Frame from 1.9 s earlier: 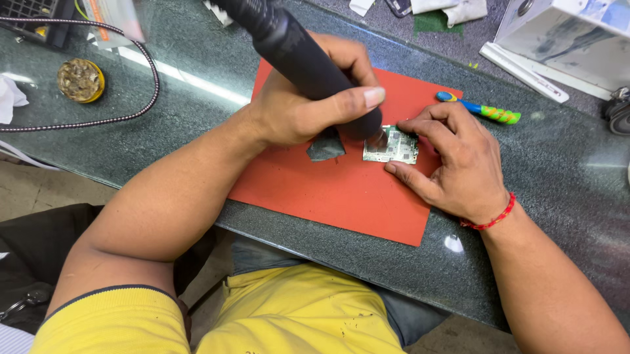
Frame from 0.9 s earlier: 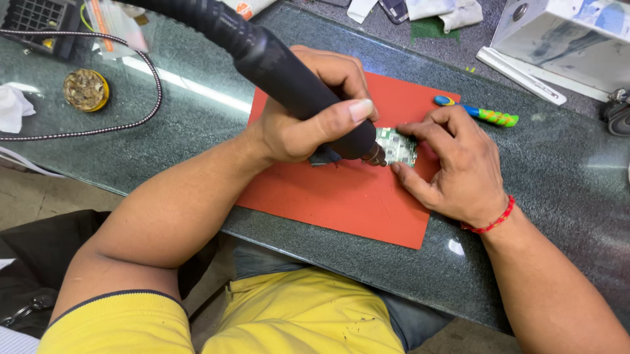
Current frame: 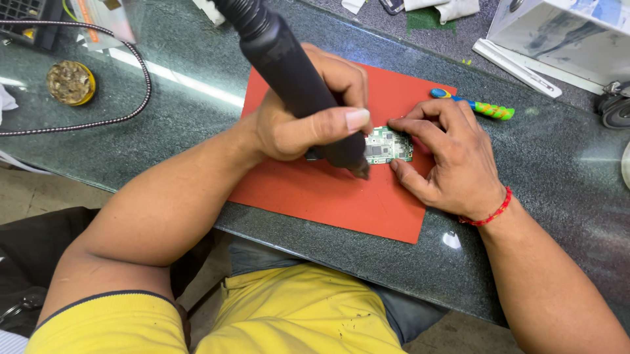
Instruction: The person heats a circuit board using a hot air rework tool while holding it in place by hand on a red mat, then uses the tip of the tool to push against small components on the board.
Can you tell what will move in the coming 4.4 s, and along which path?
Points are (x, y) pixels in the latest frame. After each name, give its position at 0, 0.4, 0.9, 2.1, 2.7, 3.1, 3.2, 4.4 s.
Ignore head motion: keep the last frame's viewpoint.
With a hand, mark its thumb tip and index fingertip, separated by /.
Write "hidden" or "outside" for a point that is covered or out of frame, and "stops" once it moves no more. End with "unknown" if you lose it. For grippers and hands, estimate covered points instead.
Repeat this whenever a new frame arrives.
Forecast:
black hot air rework handpiece: (306, 96) (302, 84) (303, 82) (304, 90) (303, 87) (306, 92) (308, 84) (292, 80)
small green circuit board: (387, 146) (385, 148) (383, 149) (382, 148) (382, 152) (382, 147) (379, 146) (381, 158)
left hand: (363, 116)/(337, 129) (354, 94)/(350, 111) (354, 94)/(345, 109) (365, 102)/(344, 112) (355, 103)/(351, 112) (364, 104)/(352, 112) (359, 100)/(352, 108) (349, 96)/(350, 104)
right hand: (396, 164)/(395, 125) (393, 164)/(393, 125) (392, 165)/(392, 126) (392, 164)/(392, 128) (392, 166)/(391, 129) (389, 163)/(393, 126) (389, 161)/(394, 124) (389, 177)/(393, 141)

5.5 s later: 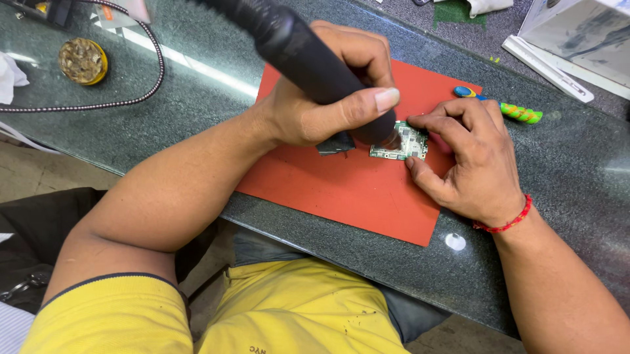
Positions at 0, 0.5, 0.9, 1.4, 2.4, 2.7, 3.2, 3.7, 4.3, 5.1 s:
black hot air rework handpiece: (328, 79) (326, 65) (326, 90) (330, 81) (333, 76) (331, 78) (317, 53) (336, 79) (324, 65) (328, 76)
left hand: (389, 100)/(372, 103) (390, 83)/(361, 98) (390, 113)/(361, 116) (391, 98)/(375, 98) (398, 87)/(378, 97) (396, 95)/(374, 102) (385, 50)/(382, 63) (397, 90)/(380, 101) (386, 70)/(379, 87) (387, 90)/(373, 94)

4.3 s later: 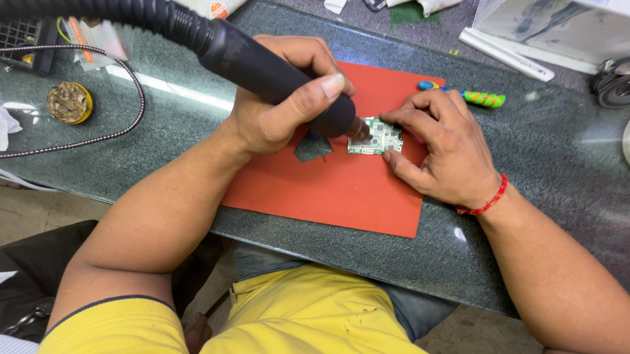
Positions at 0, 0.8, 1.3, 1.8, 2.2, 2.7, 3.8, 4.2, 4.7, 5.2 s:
black hot air rework handpiece: (282, 83) (288, 92) (275, 83) (279, 92) (286, 92) (271, 79) (286, 91) (288, 99) (289, 87) (286, 92)
small green circuit board: (376, 138) (375, 138) (374, 139) (377, 138) (367, 150) (382, 138) (373, 138) (372, 133) (372, 136) (371, 138)
left hand: (336, 80)/(338, 96) (341, 98)/(334, 103) (328, 83)/(335, 92) (320, 103)/(331, 122) (336, 85)/(330, 105) (329, 83)/(345, 95) (338, 96)/(334, 101) (341, 113)/(335, 117) (339, 98)/(336, 102) (332, 95)/(336, 94)

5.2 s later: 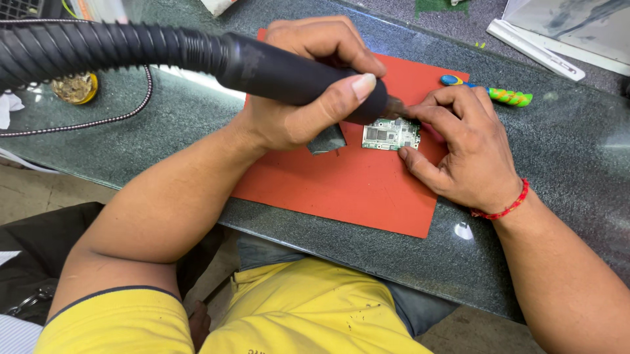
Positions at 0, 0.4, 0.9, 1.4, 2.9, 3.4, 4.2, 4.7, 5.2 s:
black hot air rework handpiece: (307, 82) (302, 81) (297, 72) (314, 87) (300, 74) (301, 74) (302, 74) (306, 83) (308, 80)
left hand: (360, 87)/(361, 87) (361, 99)/(355, 102) (354, 83)/(353, 89) (363, 101)/(360, 102) (360, 85)/(355, 88) (360, 87)/(357, 90) (363, 91)/(359, 91) (367, 100)/(361, 98) (365, 96)/(360, 98)
right hand: (404, 153)/(409, 113) (402, 151)/(405, 111) (392, 232)/(418, 216) (393, 158)/(404, 112) (405, 151)/(416, 109) (405, 148)/(413, 108) (406, 152)/(409, 112) (402, 155)/(409, 109) (401, 154)/(411, 112)

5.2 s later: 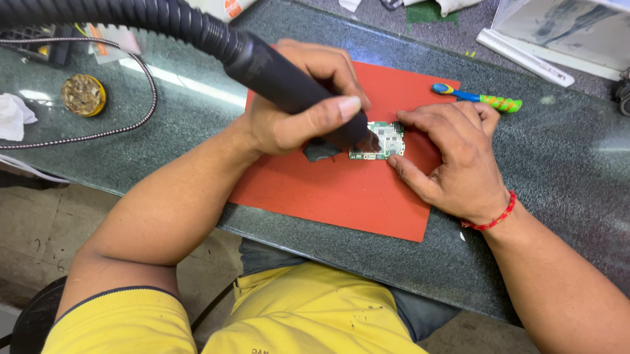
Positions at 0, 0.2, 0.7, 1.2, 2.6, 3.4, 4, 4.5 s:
black hot air rework handpiece: (299, 93) (300, 90) (287, 82) (315, 106) (321, 89) (304, 77) (282, 69) (303, 80)
small green circuit board: (379, 142) (379, 143) (379, 143) (396, 143) (398, 130) (403, 129) (379, 139) (383, 137)
left hand: (351, 108)/(349, 109) (356, 102)/(351, 107) (339, 89)/(352, 89) (365, 119)/(364, 122) (365, 92)/(360, 102) (353, 66)/(359, 79) (335, 55)/(352, 67) (349, 91)/(358, 87)
right hand: (395, 160)/(402, 120) (395, 161)/(401, 122) (395, 161)/(400, 124) (408, 162)/(405, 123) (413, 145)/(419, 117) (417, 146)/(427, 121) (393, 162)/(402, 125) (396, 158)/(406, 120)

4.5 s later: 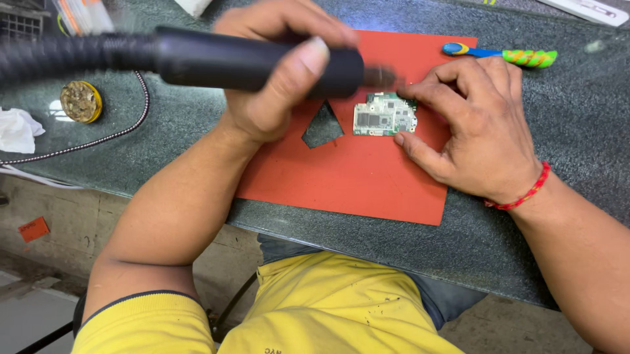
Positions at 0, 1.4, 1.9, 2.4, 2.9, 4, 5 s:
black hot air rework handpiece: (271, 65) (270, 64) (269, 66) (278, 61) (282, 63) (275, 81) (283, 66)
small green circuit board: (385, 116) (397, 123) (397, 121) (399, 122) (397, 118) (410, 113) (417, 118)
left hand: (322, 72)/(340, 65) (301, 54)/(315, 60) (296, 60)/(315, 57) (307, 56)/(324, 49) (312, 63)/(328, 64) (305, 72)/(322, 71) (313, 65)/(336, 64)
right hand: (402, 139)/(409, 94) (418, 145)/(422, 105) (420, 146)/(424, 102) (419, 147)/(422, 102) (417, 143)/(425, 99) (419, 142)/(428, 86) (419, 144)/(428, 99)

